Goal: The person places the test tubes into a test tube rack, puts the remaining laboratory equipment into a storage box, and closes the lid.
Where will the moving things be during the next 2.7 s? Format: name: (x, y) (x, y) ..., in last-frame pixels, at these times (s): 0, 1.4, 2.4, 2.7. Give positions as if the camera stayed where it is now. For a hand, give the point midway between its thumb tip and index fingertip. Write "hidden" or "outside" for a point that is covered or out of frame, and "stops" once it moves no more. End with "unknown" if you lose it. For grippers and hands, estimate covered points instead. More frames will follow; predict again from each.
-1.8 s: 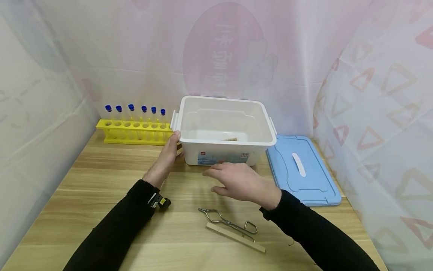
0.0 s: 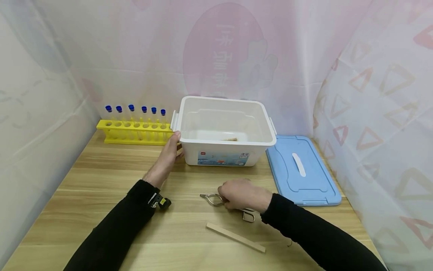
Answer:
metal crucible tongs: (225, 202) (220, 186) (224, 154) (226, 144)
right hand: (223, 202) (221, 183) (224, 154) (227, 146)

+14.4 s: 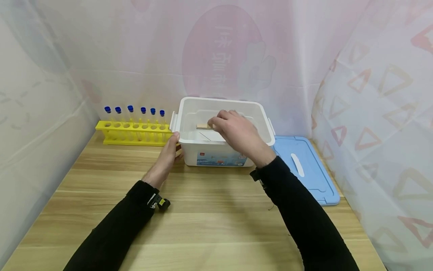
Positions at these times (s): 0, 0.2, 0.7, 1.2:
wooden test tube clamp: (209, 127) (208, 122) (206, 114) hidden
right hand: (206, 129) (204, 124) (203, 115) unknown

